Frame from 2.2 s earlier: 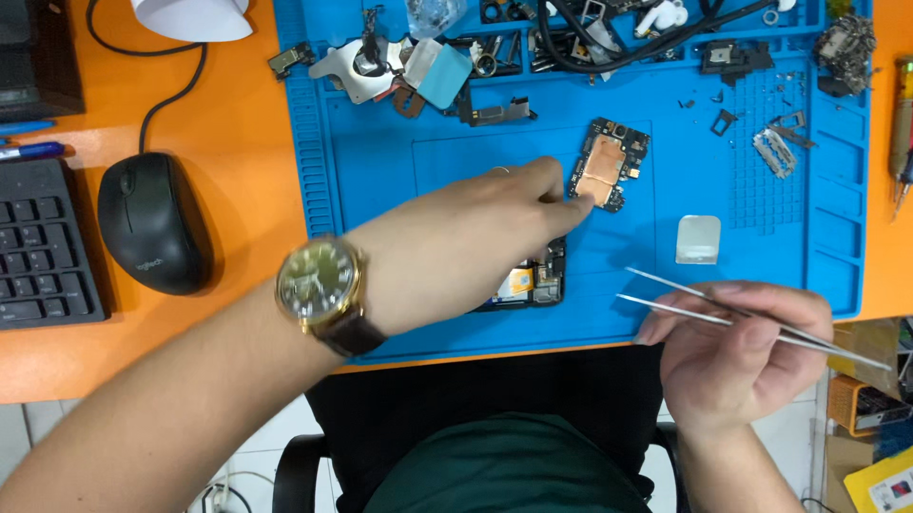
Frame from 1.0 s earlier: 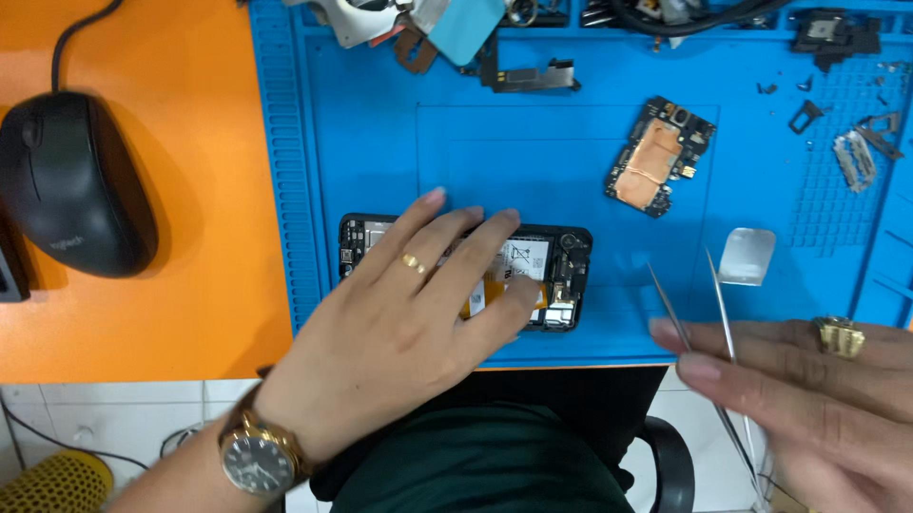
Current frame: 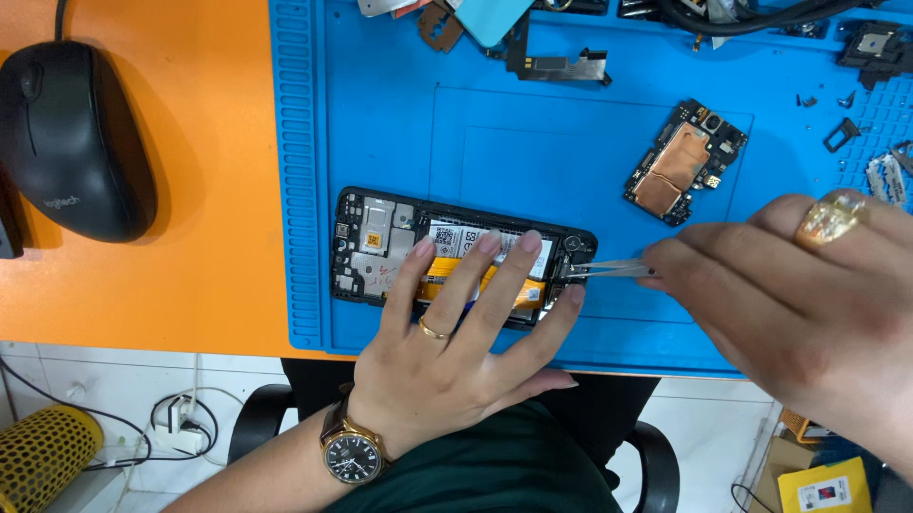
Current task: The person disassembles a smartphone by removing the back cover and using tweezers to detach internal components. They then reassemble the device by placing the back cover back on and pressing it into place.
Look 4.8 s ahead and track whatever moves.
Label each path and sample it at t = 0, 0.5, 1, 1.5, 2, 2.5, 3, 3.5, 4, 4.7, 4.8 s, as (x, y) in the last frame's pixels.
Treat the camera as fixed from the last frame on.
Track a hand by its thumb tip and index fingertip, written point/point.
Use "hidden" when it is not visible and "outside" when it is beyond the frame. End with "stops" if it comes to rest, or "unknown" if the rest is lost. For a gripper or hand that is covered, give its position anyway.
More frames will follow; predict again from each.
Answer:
black smartphone: (464, 261) (461, 260) (465, 269) (465, 269) (465, 269) (465, 269) (459, 277) (472, 306) stops
metal tweezers: (635, 268) (653, 253) (655, 272) (755, 360) (728, 401) (778, 377) (710, 441) (612, 410) (617, 412) (609, 409) (610, 408)
thin black antenna cable: (551, 281) (551, 281) (557, 235) (564, 180) (572, 116) (553, 103) stops
left hand: (590, 384)/(577, 286) (588, 382)/(572, 282) (401, 257)/(397, 230) (378, 199)/(390, 204) (499, 89)/(486, 76) (440, 116)/(449, 62) (512, 292)/(523, 276) (512, 374)/(514, 272) (517, 377)/(515, 276) (527, 381)/(513, 292) (526, 383)/(514, 290)
right hand: (659, 298)/(654, 258) (655, 274)/(648, 240) (601, 283)/(599, 252) (687, 345)/(680, 331) (673, 387)/(650, 372) (756, 389)/(830, 325) (709, 429)/(638, 372) (594, 420)/(619, 387) (614, 411)/(615, 371) (608, 432)/(608, 369) (597, 435)/(611, 366)

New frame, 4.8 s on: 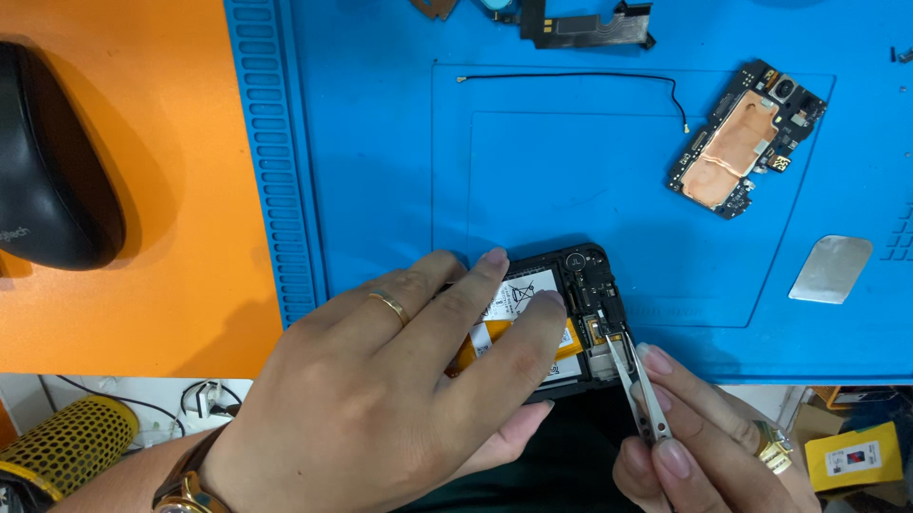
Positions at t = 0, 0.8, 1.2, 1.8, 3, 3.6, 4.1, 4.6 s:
black smartphone: (502, 325) (479, 322) (476, 325) (470, 327) (512, 354) (490, 358) (499, 358) (500, 356)
metal tweezers: (651, 420) (696, 418) (694, 407) (696, 408) (670, 414) (671, 406) (666, 408) (735, 454)
left hand: (561, 413)/(545, 312) (550, 366)/(532, 340) (538, 384)/(515, 333) (482, 380)/(504, 326) (558, 399)/(520, 322) (555, 405)/(498, 348) (561, 405)/(506, 341) (544, 380)/(515, 353)
right hand: (637, 449)/(651, 375) (707, 463)/(689, 388) (664, 418)/(704, 370) (653, 399)/(683, 367) (636, 428)/(637, 347) (637, 430)/(644, 361) (639, 448)/(650, 361) (776, 486)/(766, 461)

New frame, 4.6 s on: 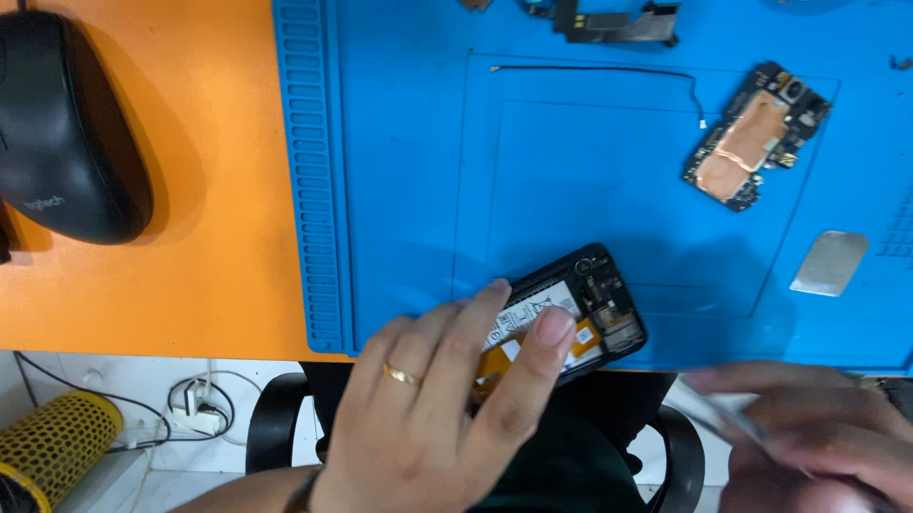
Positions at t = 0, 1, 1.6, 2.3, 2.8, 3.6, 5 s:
black smartphone: (531, 331) (548, 358) (554, 318) (592, 209) (584, 223) (607, 235) (562, 263)
thin metal pry card: (829, 264) (829, 264) (843, 261) (822, 233) (734, 145) (721, 206) (667, 307)
left hand: (568, 359)/(554, 321) (506, 413)/(597, 293) (534, 396)/(586, 294) (570, 282)/(626, 109) (565, 281)/(586, 136) (601, 258)/(614, 174) (535, 274)/(557, 261)
right hand: (789, 458)/(778, 437) outside (862, 316)/outside (864, 245)/(873, 235) (723, 163)/(725, 132) (706, 233)/(730, 229) (714, 318)/(705, 293)

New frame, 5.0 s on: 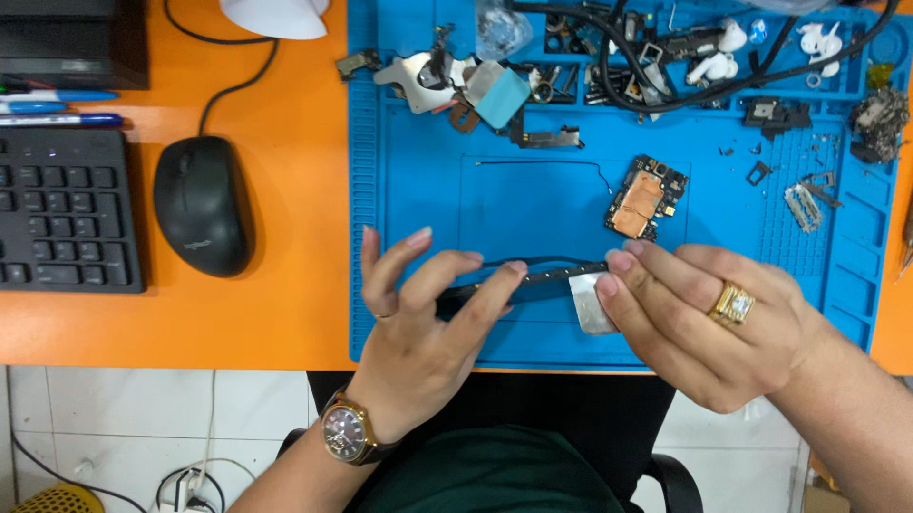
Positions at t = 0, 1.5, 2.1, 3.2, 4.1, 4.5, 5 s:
black smartphone: (525, 284) (548, 276) (549, 269) (507, 352) (496, 299) stops
thin metal pry card: (592, 304) (676, 252) (710, 305) (608, 376) (582, 270) (579, 269) (559, 272)
left hand: (510, 296)/(519, 278) (509, 297)/(517, 248) (565, 291)/(515, 253) (476, 352)/(403, 283) (482, 335)/(464, 257) stops
right hand: (611, 299)/(602, 283) (670, 262)/(677, 245) (719, 312)/(721, 289) (620, 372)/(612, 374) (581, 276)/(584, 260) (584, 281)/(588, 258) (589, 263)/(574, 263)

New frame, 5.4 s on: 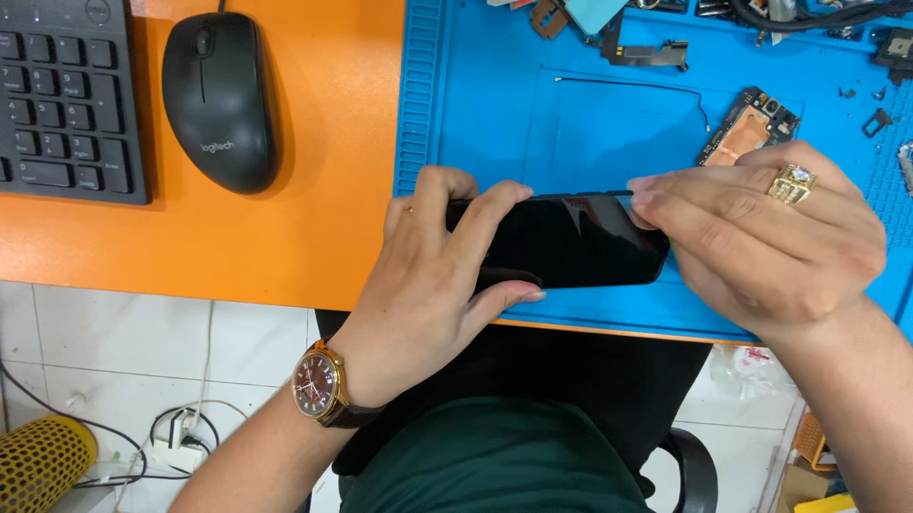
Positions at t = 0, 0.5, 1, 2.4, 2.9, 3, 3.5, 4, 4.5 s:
black smartphone: (556, 239) (561, 248) (576, 251) (552, 239) (550, 239) (553, 239) (560, 239) (562, 237) (553, 235)
thin metal pry card: (632, 208) (640, 212) (729, 226) (684, 163) (664, 163) (671, 158) (672, 213) (660, 213) (626, 195)
left hand: (543, 285)/(523, 193) (539, 290)/(523, 205) (539, 286)/(533, 197) (531, 291)/(530, 188) (531, 291)/(533, 185) (531, 292)/(532, 185) (538, 289)/(534, 186) (537, 284)/(530, 183) (557, 299)/(517, 170)
right hand: (662, 195)/(642, 201) (646, 211)/(643, 191) (732, 233)/(744, 207) (643, 201)/(636, 179) (627, 204)/(633, 181) (643, 195)/(641, 180) (662, 218)/(653, 202) (652, 221)/(645, 194) (624, 202)/(620, 185)

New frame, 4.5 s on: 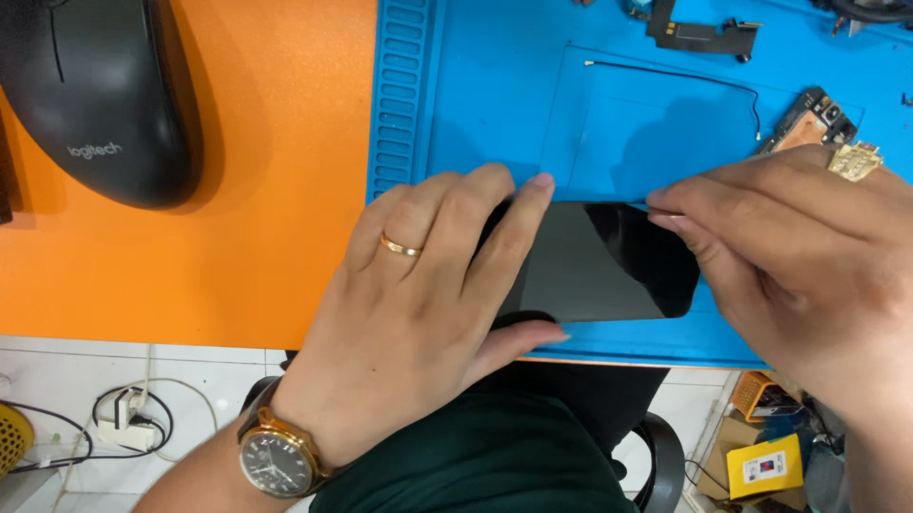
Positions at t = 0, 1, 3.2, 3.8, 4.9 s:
black smartphone: (573, 262) (552, 271) (474, 232) (587, 326) (582, 290)
thin metal pry card: (662, 214) (621, 221) hidden hidden hidden
left hand: (568, 332)/(537, 182) (527, 334)/(529, 184) (470, 234)/(483, 144) (516, 324)/(523, 284) (528, 343)/(495, 188)
right hand: (660, 224)/(655, 200) (633, 215)/(626, 212) (625, 236)/(631, 255) (648, 321)/(688, 309) (627, 226)/(669, 239)

